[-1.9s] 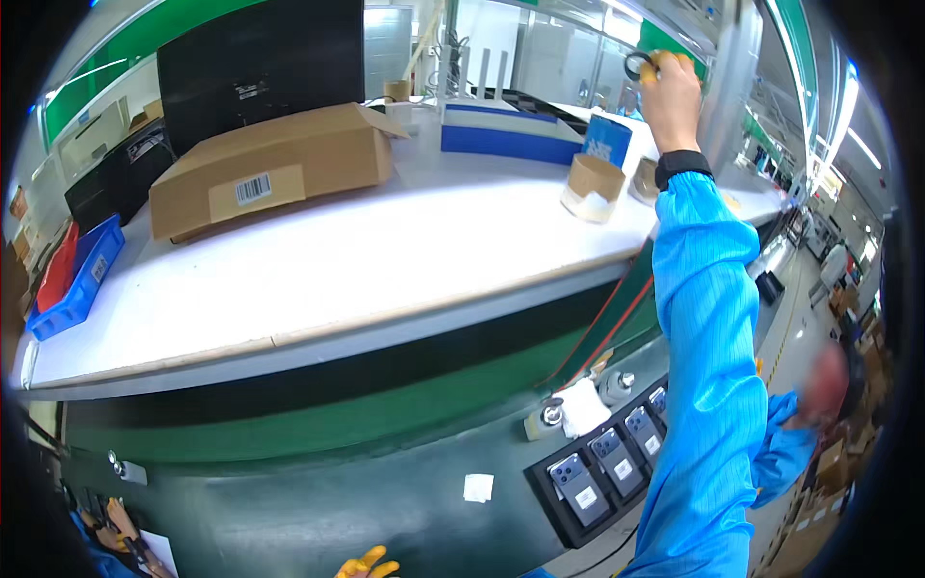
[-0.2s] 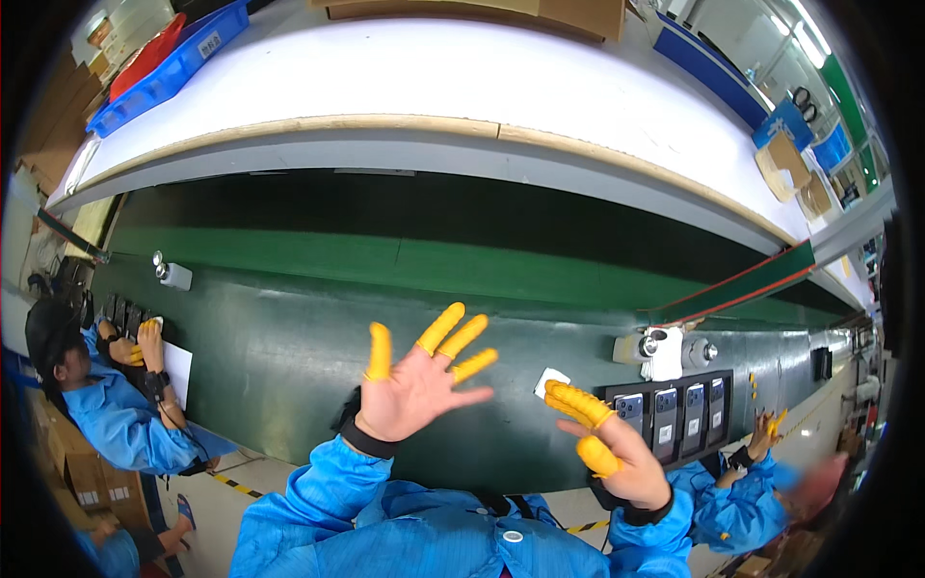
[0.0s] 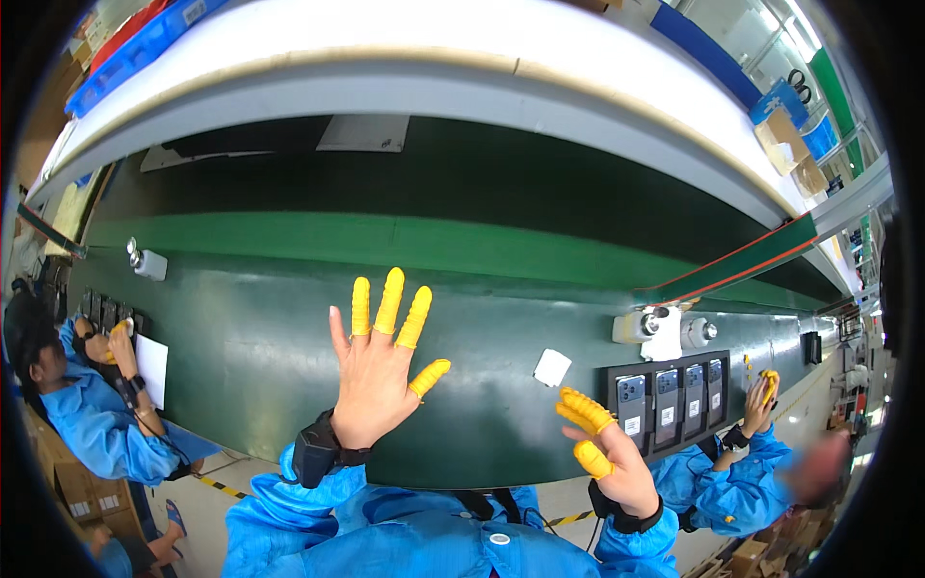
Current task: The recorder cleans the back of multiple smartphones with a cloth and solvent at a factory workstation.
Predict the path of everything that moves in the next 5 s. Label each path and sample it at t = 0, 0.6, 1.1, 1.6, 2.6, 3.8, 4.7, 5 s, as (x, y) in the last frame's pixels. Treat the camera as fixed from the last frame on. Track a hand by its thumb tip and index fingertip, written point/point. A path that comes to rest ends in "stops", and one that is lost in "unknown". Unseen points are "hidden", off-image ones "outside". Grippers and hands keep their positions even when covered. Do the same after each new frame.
black foam four-slot tray: hidden hidden hidden (276, 120) (276, 120) (276, 120) (224, 120) (235, 114)
left hand: (440, 365)/(425, 295) (147, 437)/(135, 396) (310, 545)/(315, 508) (345, 524)/(358, 493) (307, 497)/(319, 469) (307, 494)/(314, 468) (278, 439)/(278, 426) (272, 448)/(272, 434)
right hand: (573, 451)/(573, 401) (676, 577)/(669, 575) (652, 562)/(668, 530) (434, 457)/(432, 452) (438, 460)/(434, 447) (641, 451)/(655, 450) (313, 133)/(324, 110) (304, 139)/(306, 110)

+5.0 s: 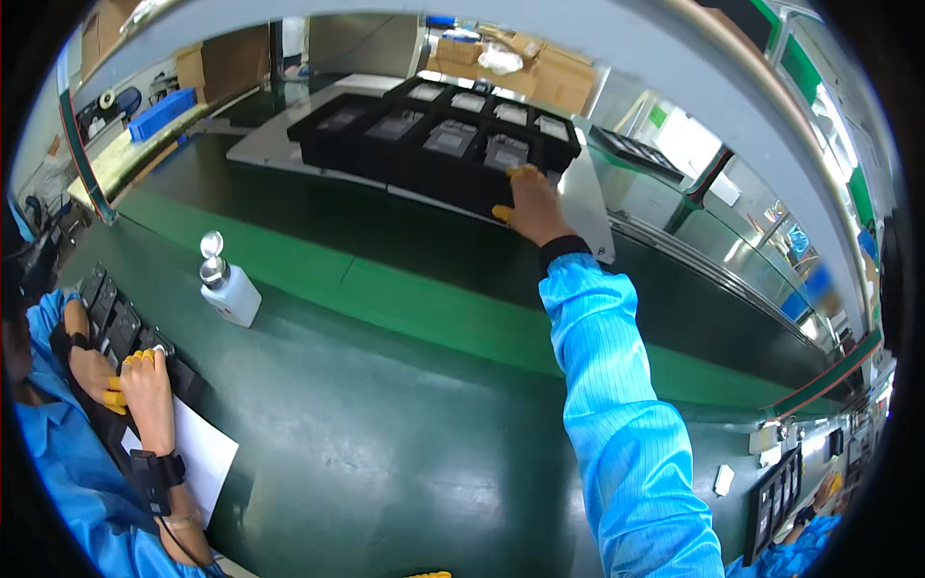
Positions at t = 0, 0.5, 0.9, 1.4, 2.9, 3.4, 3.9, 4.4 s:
black foam four-slot tray: (419, 137) (500, 209) (615, 506) (593, 528) (603, 540) stops
gray smartphone with label: hidden hidden (590, 501) (523, 522) (498, 551) stops
gray smartphone with label: hidden hidden (595, 488) (561, 519) (586, 546) stops
gray smartphone with label: hidden hidden (640, 507) (623, 533) (650, 534) stops
gray smartphone with label: hidden hidden (677, 519) (642, 528) (688, 527) stops
left hand: outside outside outside (390, 485)/(375, 460) outside/(664, 574) outside outside/(661, 567) outside
right hand: (498, 209)/(510, 176) (561, 305)/(582, 283) outside (681, 559)/(697, 550) (794, 506)/(801, 484) (657, 575)/(672, 564) (629, 551)/(639, 540) outside

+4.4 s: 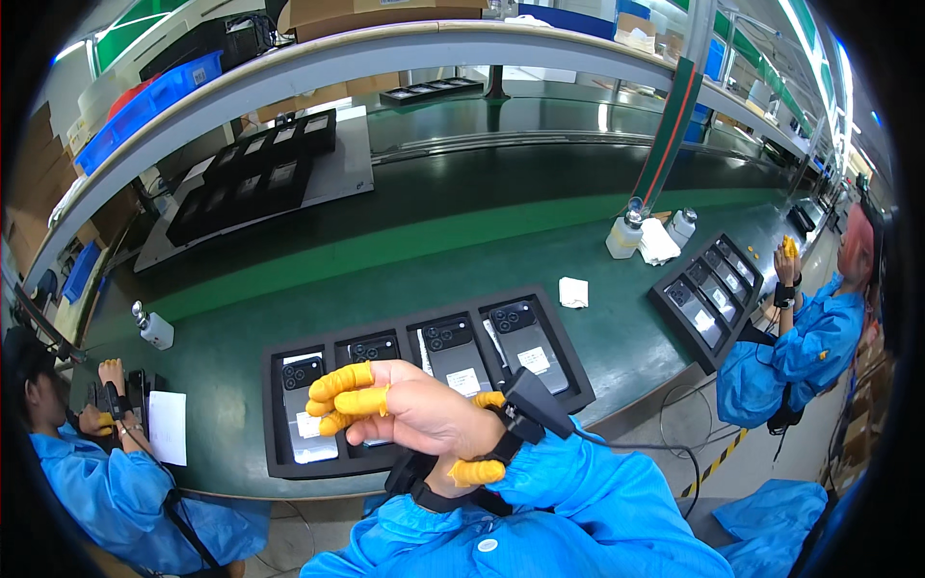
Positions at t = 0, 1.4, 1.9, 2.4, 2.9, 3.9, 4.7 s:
gray smartphone with label: (308, 407) (308, 407) (308, 407) (308, 407) (307, 407) (306, 411) (326, 381)
left hand: (484, 460)/(495, 422) (467, 419)/(452, 408) (490, 466)/(486, 440) (347, 445)/(339, 429) (299, 423)/(290, 406) (306, 385)/(298, 365) (325, 377)/(297, 351)
right hand: (339, 400)/(316, 396) (395, 512)/(343, 481) (395, 507)/(365, 491) (512, 438)/(479, 393) (561, 387)/(558, 366) (583, 343)/(580, 322) (535, 332)/(532, 307)

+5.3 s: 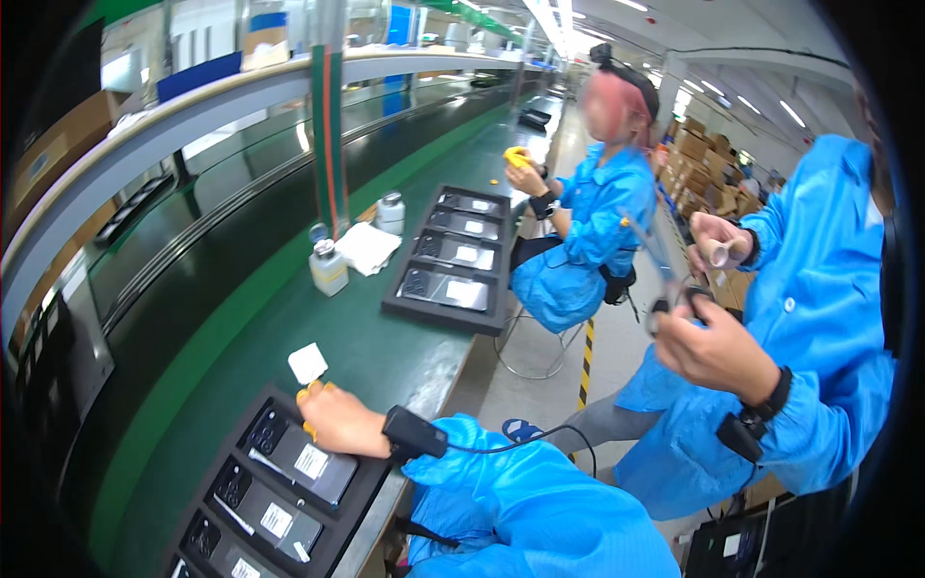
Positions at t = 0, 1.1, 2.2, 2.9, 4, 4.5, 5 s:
black-handled scissors: hidden (562, 279) (479, 482) (665, 402) (698, 284) (720, 262) (719, 255)
left hand: outside (247, 569)/(218, 542) (488, 465)/(505, 415) (449, 471)/(432, 447) (439, 470)/(430, 452) stops
right hand: (317, 421)/(313, 406) (565, 312)/(573, 278) (508, 500)/(519, 461) (695, 423)/(631, 427) (711, 307)/(664, 287) (712, 276)/(678, 249) (712, 272)/(689, 240)

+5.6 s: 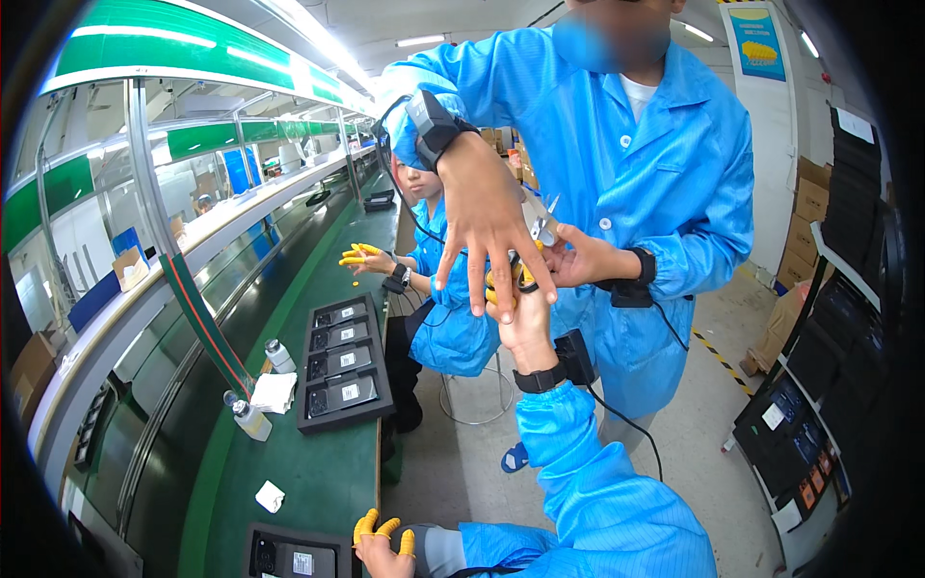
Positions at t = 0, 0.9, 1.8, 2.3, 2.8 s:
black-handled scissors: (536, 237) (546, 234) (539, 244) (431, 524) outside
left hand: (406, 534)/(392, 524) (407, 534)/(393, 523) (410, 535)/(395, 524) (390, 548)/(388, 523) outside
right hand: (542, 256)/(508, 252) (550, 251)/(518, 248) (543, 260)/(513, 274) (434, 533)/(434, 528) outside

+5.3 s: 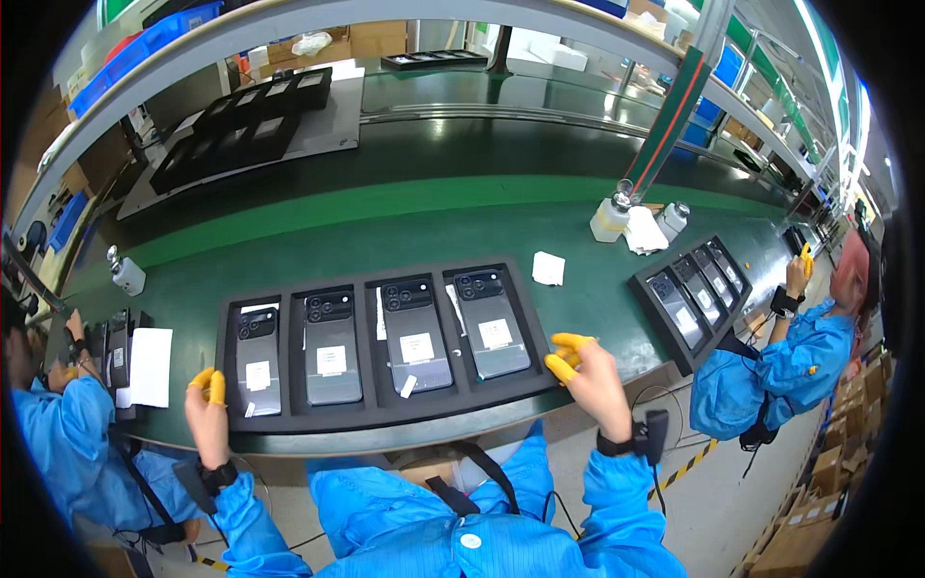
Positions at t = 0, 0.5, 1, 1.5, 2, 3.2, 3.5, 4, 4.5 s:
gray smartphone with label: (257, 361) (258, 364) (241, 370) (247, 382) (260, 383) (279, 392) (265, 394) (254, 358) (252, 344)
gray smartphone with label: (331, 347) (333, 351) (321, 365) (326, 374) (333, 377) stops
gray smartphone with label: (415, 335) (419, 340) (420, 355) (418, 363) stops
gray smartphone with label: (490, 324) (494, 328) (512, 339) (501, 346) (497, 346) (515, 355) (492, 339) (502, 308) (493, 303)
left hand: (216, 380)/(208, 371) (225, 368)/(215, 362) (200, 392)/(189, 376) (209, 400)/(198, 389) (249, 335)/(244, 321) (272, 338)/(272, 329) (274, 328)/(262, 328) (260, 304)/(239, 296) (359, 328)/(344, 319)
right hand: (550, 362)/(559, 346) (528, 330)/(542, 319) (555, 342)/(569, 323) (537, 347)/(551, 330) (505, 305)/(502, 285) (495, 296)/(498, 291) (465, 292)/(479, 288) (470, 265)/(491, 245) (386, 329)/(402, 312)

